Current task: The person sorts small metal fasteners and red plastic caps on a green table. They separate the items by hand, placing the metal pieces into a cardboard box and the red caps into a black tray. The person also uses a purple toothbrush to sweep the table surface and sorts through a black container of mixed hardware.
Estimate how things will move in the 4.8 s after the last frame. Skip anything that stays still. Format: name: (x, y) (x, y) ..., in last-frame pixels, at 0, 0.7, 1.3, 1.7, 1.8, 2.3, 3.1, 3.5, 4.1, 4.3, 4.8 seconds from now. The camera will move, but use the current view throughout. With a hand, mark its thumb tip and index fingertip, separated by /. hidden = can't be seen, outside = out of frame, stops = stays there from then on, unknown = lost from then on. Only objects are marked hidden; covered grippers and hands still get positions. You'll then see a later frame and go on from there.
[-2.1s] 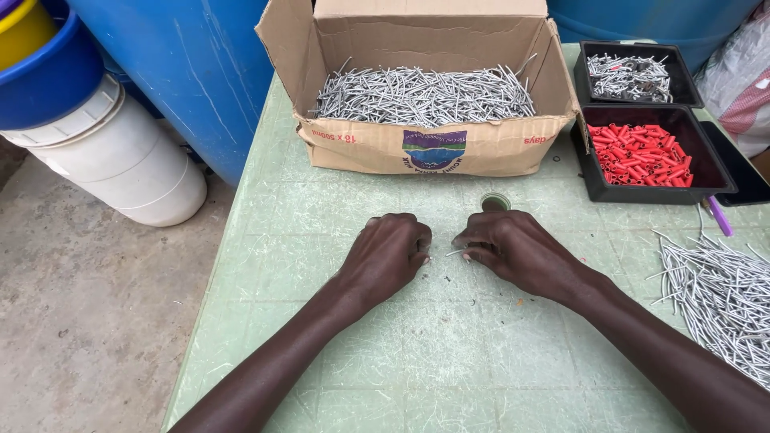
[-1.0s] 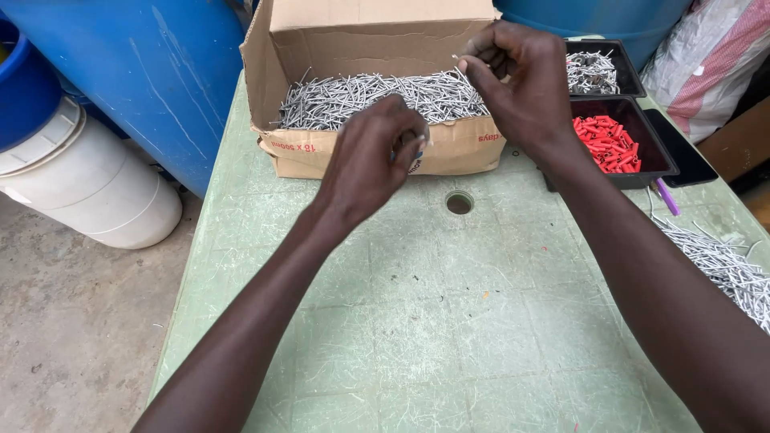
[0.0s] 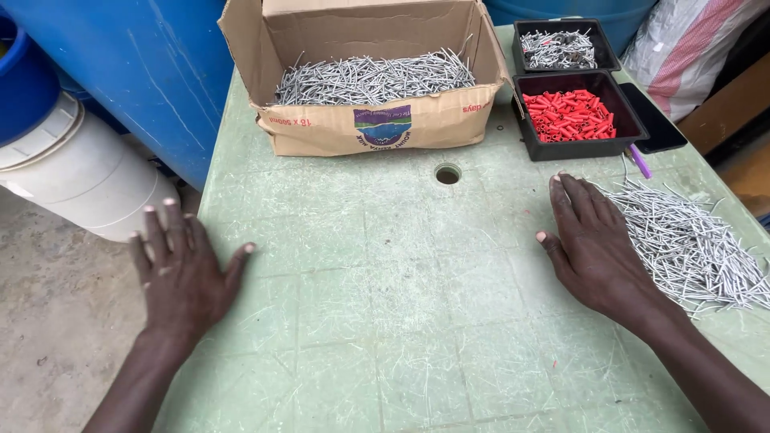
purple toothbrush: (640, 162) (640, 162) (643, 155) (645, 151) (668, 144) (564, 256) (597, 338) (370, 347) (379, 282) outside outside
left hand: (249, 245)/(190, 218) (362, 284)/(350, 210) (249, 304)/(235, 256) (297, 292)/(293, 229) (299, 293)/(294, 228) (436, 292)/(427, 242) (296, 386)/(303, 336) outside/(120, 412) outside/(116, 390) outside/(122, 387) outside/(118, 404)
right hand: (542, 235)/(554, 183) (363, 302)/(378, 235) (630, 165)/(627, 160) (665, 169)/(670, 162) (712, 174)/(702, 173) (639, 334)/(636, 333) (640, 409)/(633, 381) (418, 405)/(396, 373) (423, 331)/(401, 301) outside outside

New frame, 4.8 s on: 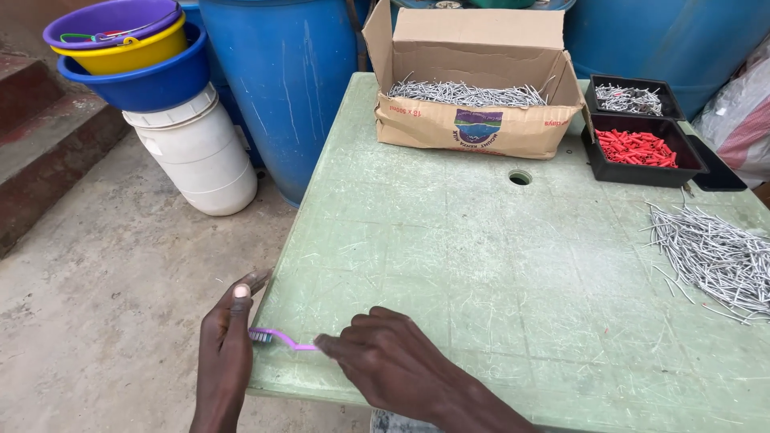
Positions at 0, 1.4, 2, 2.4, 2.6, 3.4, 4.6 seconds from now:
purple toothbrush: (285, 340) (387, 373) (688, 402) (447, 235) (530, 178) (764, 183) (735, 222)
left hand: (240, 285)/(265, 273) (236, 287)/(241, 253) (392, 266)/(390, 230) (466, 238)/(452, 207) (411, 205)/(395, 180) (430, 207)/(431, 175) (448, 198)/(455, 184)
right hand: (335, 354)/(317, 345) (488, 405)/(471, 386) outside (497, 276)/(475, 261) (550, 218)/(537, 199) outside (720, 139)/(721, 133)

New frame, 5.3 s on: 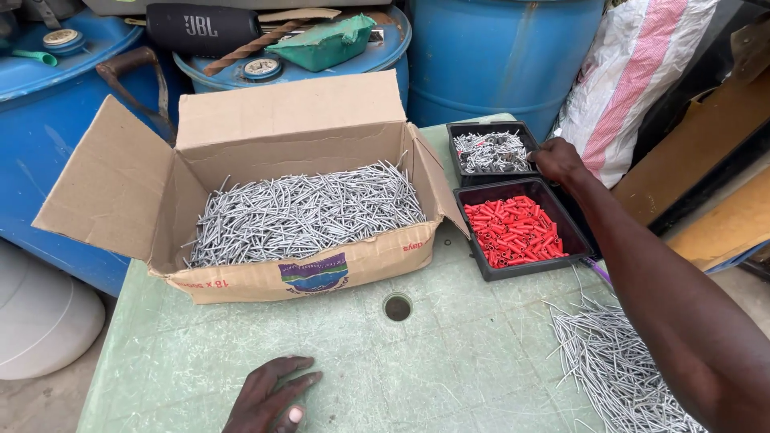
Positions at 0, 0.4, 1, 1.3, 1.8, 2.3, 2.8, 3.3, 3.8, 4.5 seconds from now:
square black plastic tray: (493, 152) (509, 122) (499, 322) (386, 413) (362, 424) (361, 431) (361, 421) (364, 409) (367, 406) (366, 398)
heap of metal pins and mixed hardware: (491, 153) (508, 121) (495, 335) outside outside outside outside outside outside outside
left hand: (297, 409)/(317, 375) (291, 406)/(316, 374) outside/(344, 395) outside/(325, 378) outside/(300, 381) outside/(291, 381) outside/(265, 372) outside/(260, 376) outside/(269, 386) outside/(264, 388)
right hand: (527, 156)/(542, 164) (552, 135)/(545, 143) (555, 298)/(538, 289) (448, 382)/(479, 412) (425, 416)/(427, 399) (423, 431)/(407, 363) outside/(409, 344) (424, 426)/(418, 338) outside/(422, 350) (425, 421)/(424, 345)

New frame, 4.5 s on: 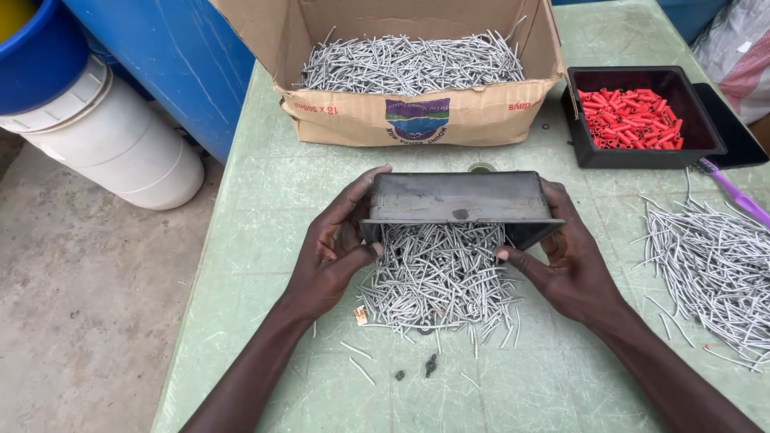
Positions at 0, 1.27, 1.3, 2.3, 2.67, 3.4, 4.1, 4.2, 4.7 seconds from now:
square black plastic tray: (460, 213) (448, 258) (448, 258) (447, 249) (474, 204) (465, 162) (297, 198) (296, 197) (279, 203)
left hand: (385, 248)/(382, 174) (375, 280)/(403, 219) (375, 278)/(402, 218) (367, 259)/(395, 218) (375, 221)/(379, 154) (384, 198)/(381, 131) (225, 208)/(222, 198) (220, 202)/(229, 190) (214, 205)/(223, 222)
right hand: (502, 253)/(520, 185) (514, 261)/(492, 225) (515, 261)/(493, 225) (514, 256)/(496, 216) (519, 228)/(519, 171) (533, 181)/(514, 151) (547, 201)/(513, 170) (542, 204)/(511, 173) (536, 214)/(512, 185)

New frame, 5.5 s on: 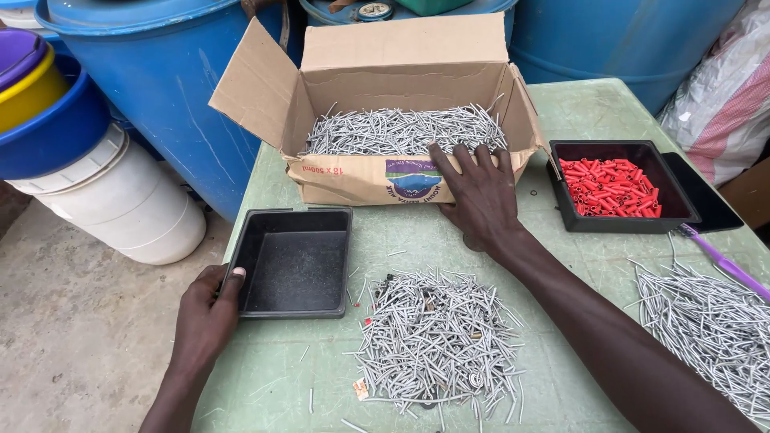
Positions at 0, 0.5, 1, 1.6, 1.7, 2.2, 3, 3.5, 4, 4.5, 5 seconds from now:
square black plastic tray: (291, 263) (296, 264) (302, 230) (319, 229) stops
open cardboard box of metal pins: (407, 127) (404, 108) (409, 115) stops
left hand: (239, 266)/(253, 270) (239, 274)/(252, 270) (241, 234)/(258, 241) (260, 216)/(260, 199) (277, 235)/(281, 209) (436, 336)/(439, 308) (443, 330)/(444, 312) (457, 349)/(446, 311) (428, 341)/(445, 313) (427, 344)/(423, 302) (420, 335)/(437, 312)
right hand: (439, 204)/(434, 146) (439, 178)/(431, 123) (451, 191)/(441, 124) (405, 266)/(388, 258) (413, 305)/(398, 288) (491, 338)/(473, 306) (500, 348)/(484, 303) (510, 324)/(496, 304) (498, 328)/(495, 324) (495, 327)/(486, 312) (489, 323)/(487, 311)

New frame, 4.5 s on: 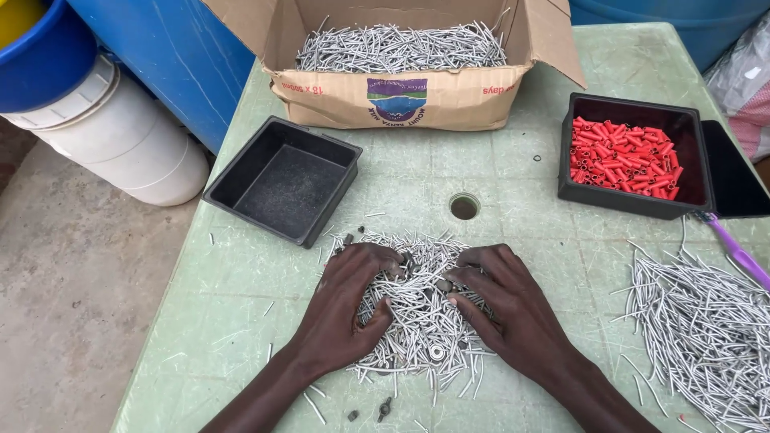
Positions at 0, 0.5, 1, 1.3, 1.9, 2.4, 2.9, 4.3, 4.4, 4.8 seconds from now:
handful of dark metal parts: (444, 285) (438, 292) (455, 286) (470, 275) (461, 281) (463, 282) (464, 283) (418, 270) (429, 266) (443, 249)
left hand: (386, 309)/(388, 266) (372, 301)/(390, 279) (417, 319)/(423, 295) (407, 300)/(421, 272) (379, 327)/(393, 324) (389, 309)/(399, 298) (394, 312)/(401, 300) (370, 253)/(385, 248) (374, 254)/(385, 253) (373, 257)/(375, 255)
right hand: (450, 300)/(445, 283) (446, 294)/(446, 282) (456, 287)/(448, 273) (483, 278)/(472, 268) (432, 291)/(446, 306) (429, 309)/(427, 291) (429, 300)/(437, 299) (424, 275)/(406, 268) (424, 278)/(409, 268) (437, 233)/(422, 238)

